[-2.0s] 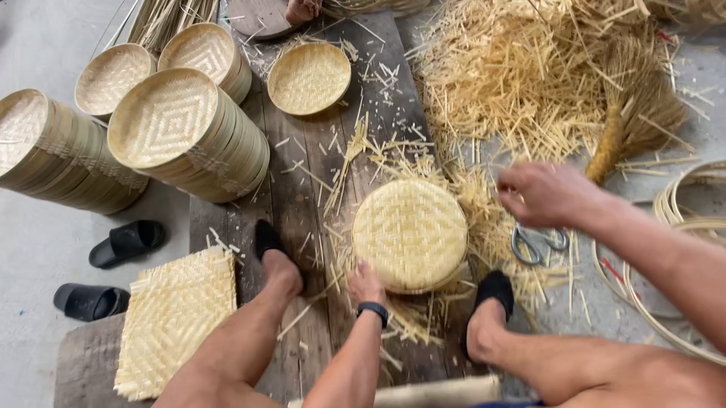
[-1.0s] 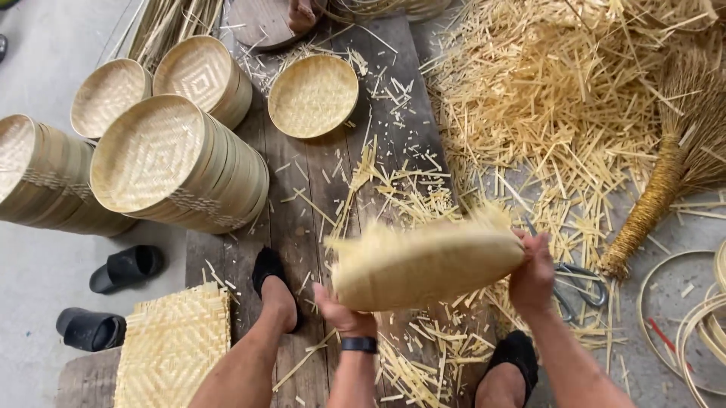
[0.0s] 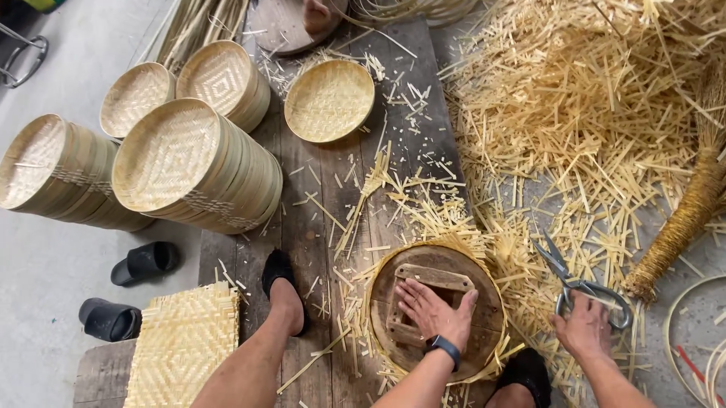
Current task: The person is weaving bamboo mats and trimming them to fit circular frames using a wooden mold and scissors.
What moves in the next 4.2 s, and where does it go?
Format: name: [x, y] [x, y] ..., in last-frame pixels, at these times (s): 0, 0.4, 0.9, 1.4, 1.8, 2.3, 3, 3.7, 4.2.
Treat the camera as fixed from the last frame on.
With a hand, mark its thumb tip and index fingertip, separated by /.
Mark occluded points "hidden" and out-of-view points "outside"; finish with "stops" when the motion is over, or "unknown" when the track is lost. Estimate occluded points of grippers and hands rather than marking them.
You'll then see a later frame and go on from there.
round woven bamboo tray: [437, 314] [430, 312] [421, 284] [430, 291] [436, 291] [432, 297] [424, 298] stops
round wooden mold: [436, 312] [429, 312] [419, 283] [430, 289] [434, 289] [432, 294] [425, 295] stops
large metal scissors: [576, 287] [566, 294] [541, 313] [511, 273] [506, 263] [506, 270] [520, 286] [499, 270] [500, 275]
left hand: [475, 292]/[405, 279] [458, 267]/[399, 284] [468, 291]/[419, 255] [470, 319]/[441, 265] [470, 329]/[449, 270] [450, 344]/[451, 282] [464, 316]/[421, 278] [461, 340]/[441, 286] [444, 355]/[444, 302]
right hand: [549, 316]/[573, 293] [568, 327]/[604, 308] [529, 348]/[542, 343] [506, 292]/[533, 275] [511, 275]/[533, 265] [501, 282]/[526, 269] [530, 300]/[541, 297] [503, 284]/[522, 272] [505, 285]/[526, 279]

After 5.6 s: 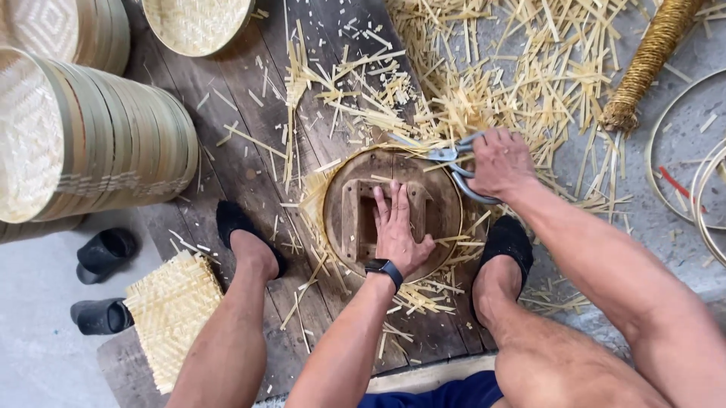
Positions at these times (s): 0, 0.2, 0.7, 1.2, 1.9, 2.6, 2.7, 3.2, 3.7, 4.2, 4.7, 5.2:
large metal scissors: [450, 156] [484, 164] [481, 165] [483, 159] [456, 157] [492, 145] [484, 144] [516, 150] [536, 90] [524, 126] stops
left hand: [429, 239]/[400, 183] [412, 251]/[413, 195] [422, 223]/[370, 196] [431, 228]/[389, 185] [421, 256]/[402, 201] [388, 272]/[407, 218] [388, 266]/[408, 219] [387, 267]/[408, 231] [401, 258]/[403, 243] [422, 158]/[414, 153] [427, 153]/[412, 153] [336, 173]/[333, 172]
right hand: [465, 164]/[484, 146] [506, 174]/[512, 161] [508, 165]/[517, 160] [507, 162]/[516, 158] [472, 159]/[492, 145] [509, 155]/[526, 164] [493, 160]/[518, 149] [523, 166]/[542, 162] [538, 97]/[561, 97] [468, 195]/[474, 193] [452, 201]/[456, 204] [448, 217]/[457, 213]

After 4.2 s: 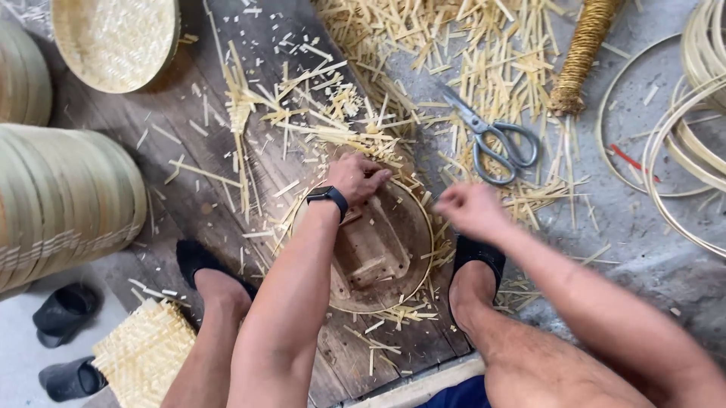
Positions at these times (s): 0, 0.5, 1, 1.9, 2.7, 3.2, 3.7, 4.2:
round woven bamboo tray: [363, 241] [361, 236] [362, 231] [355, 211] [298, 211] [299, 178] [314, 212] [353, 224]
round wooden mold: [369, 243] [367, 237] [361, 231] [353, 211] [311, 208] [442, 224] hidden hidden
left hand: [388, 175]/[380, 170] [393, 169]/[379, 169] [305, 195]/[303, 194] [340, 276]/[334, 280] [280, 253]/[268, 257] [243, 227]/[267, 223] [207, 226]/[243, 222] [260, 239]/[266, 229]
right hand: [437, 208]/[444, 204] [422, 215]/[427, 217] [420, 231]/[429, 225] [418, 224]/[425, 217] [326, 222]/[327, 203] [506, 184]/[453, 169] [447, 210]/[414, 224] [428, 222]/[449, 234]

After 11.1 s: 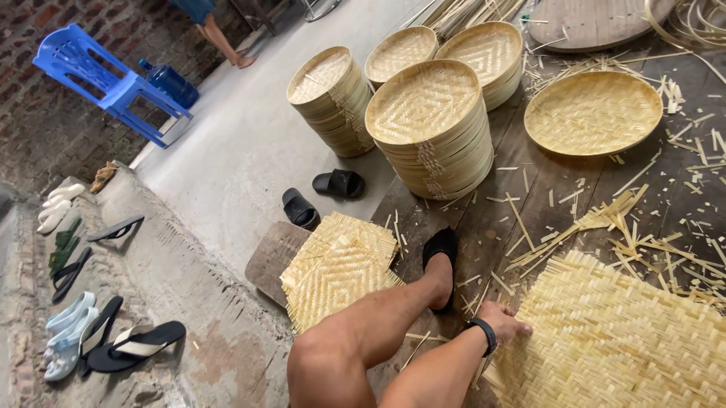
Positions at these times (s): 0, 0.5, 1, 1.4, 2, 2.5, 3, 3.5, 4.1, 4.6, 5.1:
square woven bamboo mat: [618, 340] [611, 334] [634, 355] [597, 342] [630, 343] [610, 337] [654, 351] [570, 320] [568, 312] [575, 313] [601, 338]
left hand: [530, 327]/[514, 322] [535, 327]/[512, 318] [533, 323]/[511, 310] [514, 313]/[497, 304] [549, 330]/[539, 324] [536, 320]/[526, 317] [575, 361]/[569, 361] [500, 300]/[494, 289] [497, 285]/[487, 273] [504, 283]/[497, 272] [546, 285]/[528, 247]

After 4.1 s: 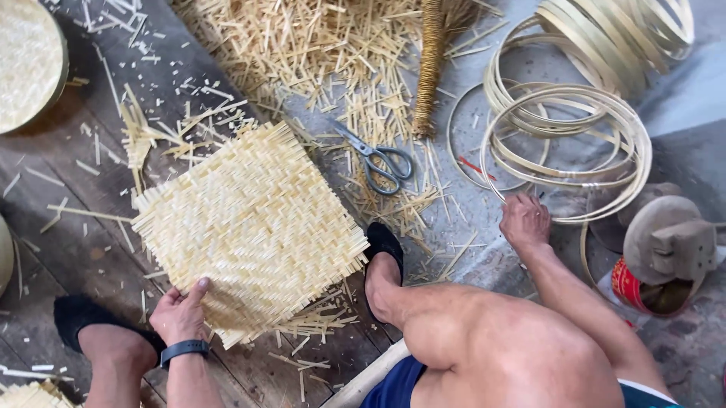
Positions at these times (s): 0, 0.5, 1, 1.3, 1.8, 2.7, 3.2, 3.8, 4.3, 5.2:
thin bamboo hoop: [566, 154] [581, 129] [659, 78] [304, 190] [326, 226] [358, 353] [310, 297] [197, 204] [220, 200] [296, 268]
left hand: [204, 281]/[191, 283] [205, 272]/[192, 273] [203, 252]/[152, 253] [99, 200]/[169, 186] [167, 244]/[197, 261] [192, 314]/[243, 357] [137, 316]/[218, 322] [45, 308]/[87, 313] [79, 301]/[120, 316] [134, 257]/[144, 291]
right hand: [505, 211]/[508, 204] [534, 187]/[537, 182] [531, 184]/[534, 176] [439, 194]/[406, 188] [322, 99]/[366, 128] [251, 341]/[256, 328] [233, 241]/[239, 231] [284, 126]/[262, 111] [297, 133]/[277, 107] [300, 181]/[273, 169]

